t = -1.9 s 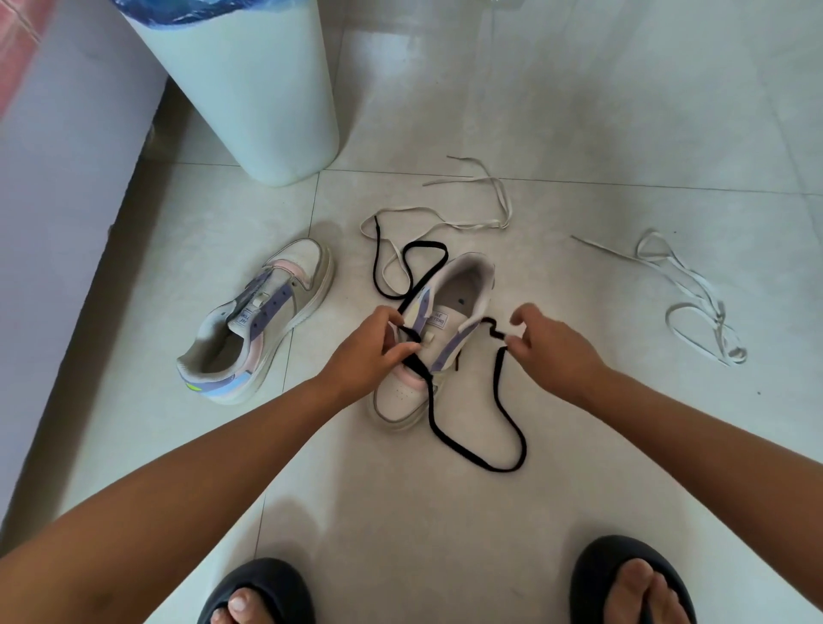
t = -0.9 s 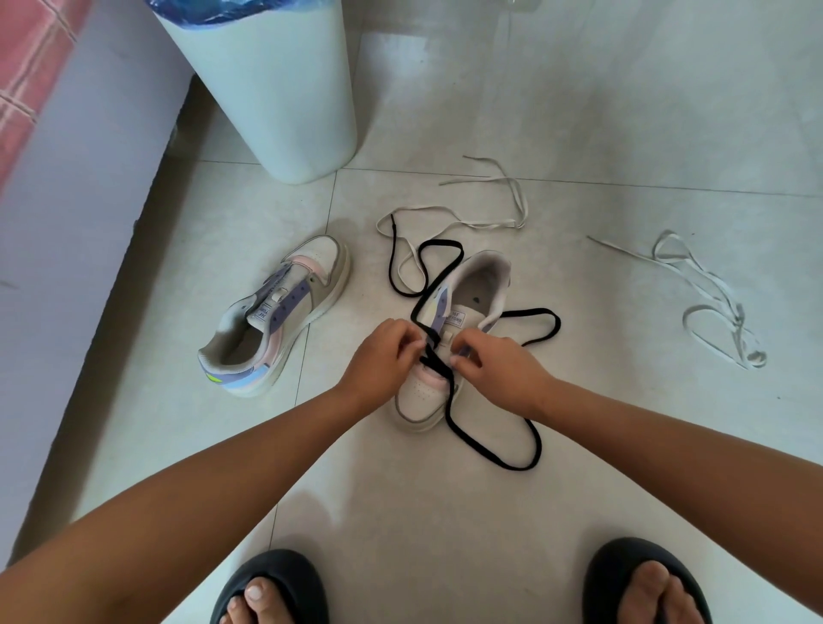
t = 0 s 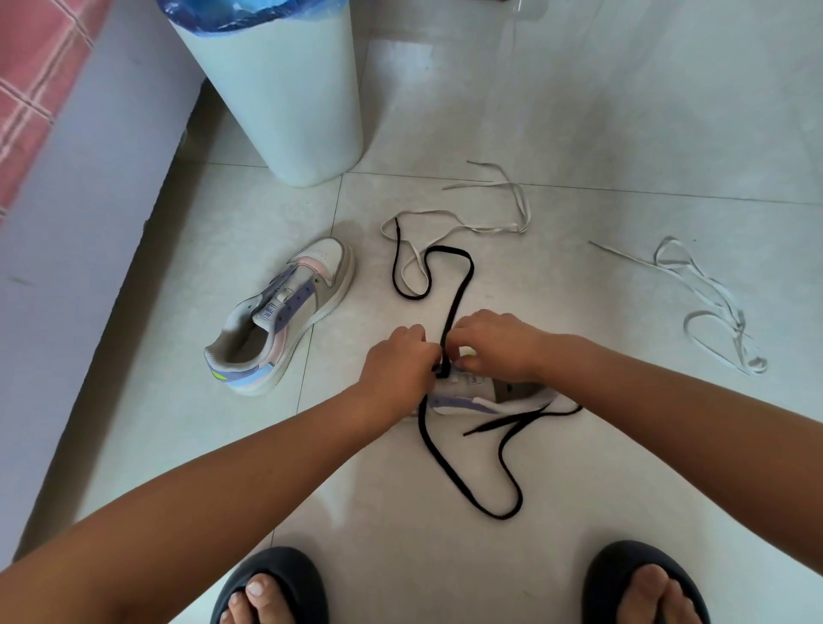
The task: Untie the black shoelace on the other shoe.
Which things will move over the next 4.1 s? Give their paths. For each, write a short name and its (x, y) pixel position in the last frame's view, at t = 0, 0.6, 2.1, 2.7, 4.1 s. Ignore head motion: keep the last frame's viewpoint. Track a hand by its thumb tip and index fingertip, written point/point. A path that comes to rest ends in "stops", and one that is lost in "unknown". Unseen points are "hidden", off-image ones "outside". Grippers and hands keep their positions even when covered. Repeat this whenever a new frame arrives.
black shoelace: (442, 369) (421, 452) (413, 358) (414, 350) (396, 389)
left hand: (426, 358)/(428, 355) (419, 362)/(419, 358) (383, 324)/(376, 332) (370, 295)/(379, 284) (436, 323)/(441, 332)
right hand: (455, 360)/(449, 354) (452, 365)/(458, 366) (488, 381)/(488, 371) (483, 384)/(485, 375) (475, 387)/(492, 383)

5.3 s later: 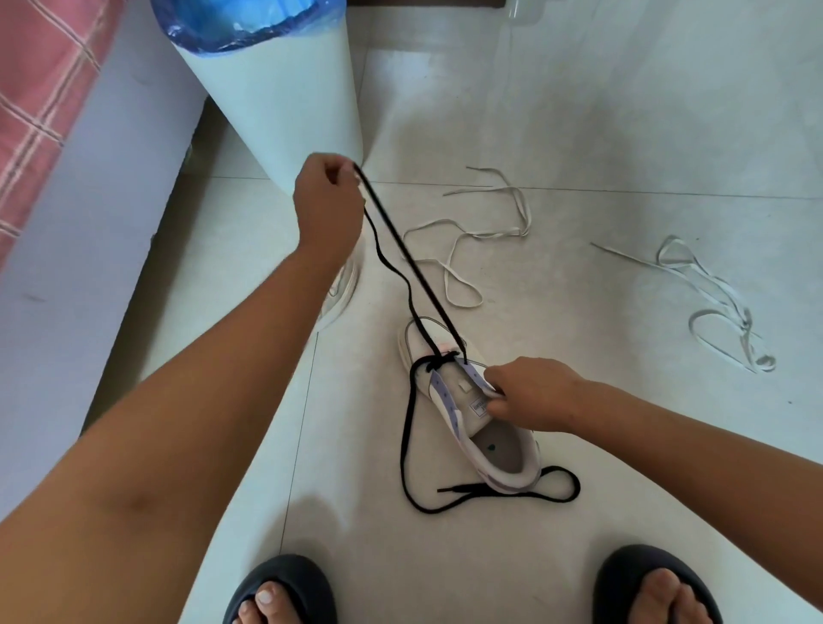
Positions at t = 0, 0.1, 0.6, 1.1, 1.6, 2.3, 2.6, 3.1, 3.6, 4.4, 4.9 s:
white and purple sneaker: (469, 405) (470, 406) (472, 409) (484, 410) (488, 413) (498, 422) (496, 416) (496, 416) (496, 416) (516, 411) (461, 393)
black shoelace: (435, 359) (435, 360) (438, 360) (451, 359) (461, 365) (473, 368) (497, 412) (497, 387) (504, 373) (486, 371) (473, 442)
left hand: (348, 170)/(357, 172) (378, 169)/(386, 173) (450, 294)/(440, 307) (451, 366)/(459, 349) (443, 372)/(436, 354) (470, 364)/(481, 364) (488, 389)/(488, 396) (437, 345)/(443, 357) (359, 437)/(338, 441) (512, 409)/(486, 392) (435, 371)/(434, 361)
right hand: (488, 398)/(507, 395) (487, 399)/(506, 397) (486, 400)/(502, 390) (468, 344)/(439, 317) (482, 376)/(485, 374) (480, 364)/(469, 389) (493, 393)/(487, 393) (544, 389)/(535, 394) (638, 377)/(638, 384) (501, 350)/(504, 333) (510, 334)/(506, 325)

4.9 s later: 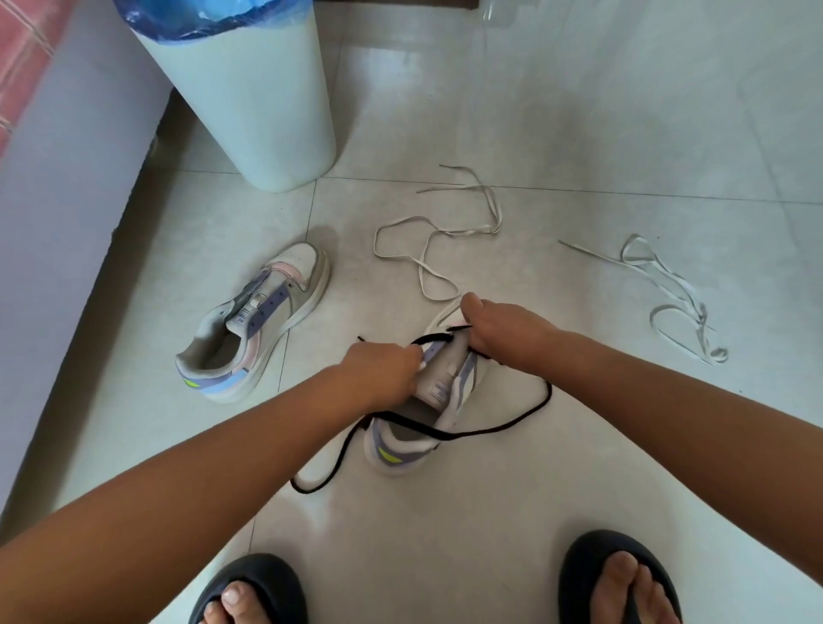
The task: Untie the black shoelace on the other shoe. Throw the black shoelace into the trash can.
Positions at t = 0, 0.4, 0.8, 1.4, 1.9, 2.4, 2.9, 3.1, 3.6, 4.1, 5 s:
white and purple sneaker: (432, 386) (410, 378) (353, 418) (360, 406) (362, 405) (362, 402) (366, 402) (337, 415) (376, 376) (378, 367) (384, 358)
black shoelace: (444, 434) (471, 343) (520, 333) (536, 322) (492, 345) (490, 337) (491, 331) (574, 321) (567, 321) (559, 304) (557, 297)
left hand: (406, 365)/(406, 355) (369, 355)/(377, 344) (322, 391)/(338, 375) (341, 377)/(344, 365) (332, 384)/(347, 364) (336, 380)/(350, 362) (331, 382)/(346, 366) (309, 384)/(320, 379) (381, 355)/(358, 345) (380, 372)/(369, 370) (399, 371)/(383, 381)
right hand: (480, 328)/(476, 318) (511, 293)/(514, 278) (693, 268)/(698, 256) (432, 341)/(432, 320) (535, 347)/(519, 338) (482, 330)/(481, 312) (514, 326)/(496, 319) (612, 265)/(603, 260) (435, 368)/(437, 349) (521, 358)/(512, 350) (535, 344)/(542, 285)

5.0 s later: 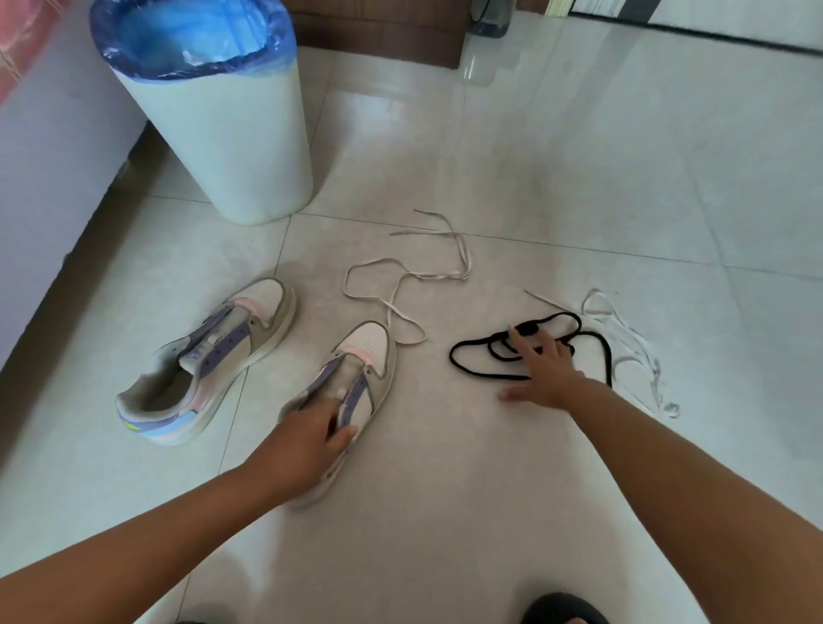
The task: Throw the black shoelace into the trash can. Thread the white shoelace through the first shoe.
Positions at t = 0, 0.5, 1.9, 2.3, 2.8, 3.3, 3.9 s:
white and purple sneaker: (342, 405) (356, 408) (356, 408) (354, 394) (373, 407) (434, 402) (600, 456)
white and purple sneaker: (208, 362) (208, 362) (208, 362) (238, 360) (308, 382) (343, 401) (343, 401)
black shoelace: (521, 345) (472, 405) (212, 55) stops
white shoelace: (411, 274) (411, 274) (411, 274) (411, 274) (412, 277) (442, 268) (464, 245)
left hand: (358, 418)/(340, 429) (464, 438)/(463, 341) (173, 31)/(186, 34) (242, 392)/(225, 312) (345, 416)/(334, 371) (437, 433)/(436, 443) (486, 141)/(504, 195)
right hand: (498, 391)/(507, 332) (470, 405)/(468, 397) (359, 280)/(347, 288) (387, 443)/(347, 428) (441, 339)/(418, 323) (491, 260)/(491, 267) (464, 159)/(457, 171)

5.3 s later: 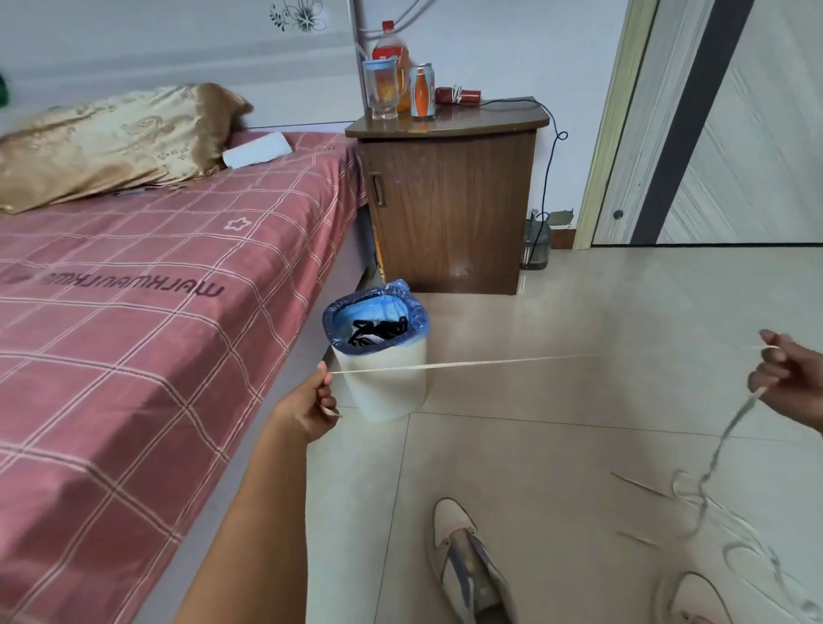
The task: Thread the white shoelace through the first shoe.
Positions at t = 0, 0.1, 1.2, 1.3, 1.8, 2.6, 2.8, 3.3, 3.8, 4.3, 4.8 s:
white and purple sneaker: (469, 566) (469, 566) (469, 566) (469, 566) (469, 566) (469, 566) (469, 566) (469, 566) (474, 586) stops
white shoelace: (553, 359) (548, 371) (472, 402) (469, 405) (476, 409) (468, 447) (463, 446) stops
left hand: (329, 363)/(330, 381) (331, 370)/(337, 386) (376, 389)/(369, 408) (358, 394)/(353, 411) (325, 397)/(333, 413) (406, 506)/(412, 510) (431, 523)/(434, 521) (436, 542)/(434, 532) (431, 532)/(428, 524) (437, 540)/(439, 537) (444, 533)/(439, 531)
right hand: (752, 326)/(737, 329) (703, 343)/(680, 344) (565, 419)/(566, 431) (578, 419)/(579, 435) (626, 411)/(631, 439) (485, 507)/(473, 518) (478, 505)/(476, 508) (484, 539)/(477, 523) (473, 535)/(468, 520) (478, 525)/(480, 513) (488, 534)/(486, 520)

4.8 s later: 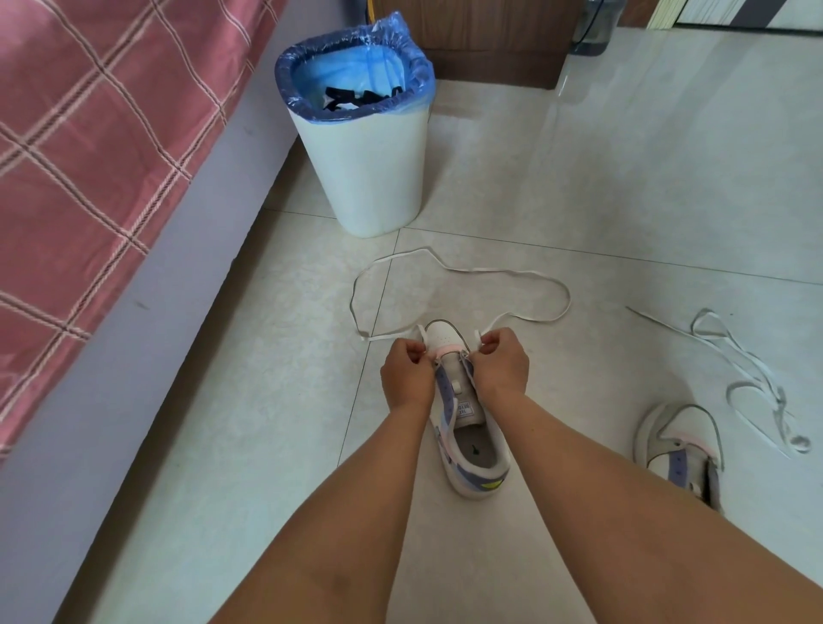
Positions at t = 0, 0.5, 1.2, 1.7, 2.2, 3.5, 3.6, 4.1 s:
left hand: (430, 353)/(425, 350) (430, 351)/(425, 350) (429, 364)/(433, 361) (451, 363)/(446, 369) (446, 372)/(443, 345) (439, 378)/(436, 368) (440, 379)/(439, 368) (439, 377)/(441, 363)
right hand: (481, 357)/(481, 343) (460, 359)/(461, 346) (465, 365)/(462, 352) (468, 358)/(465, 359) (472, 360)/(465, 343) (474, 378)/(469, 365) (475, 378)/(470, 365) (471, 369)/(460, 351)

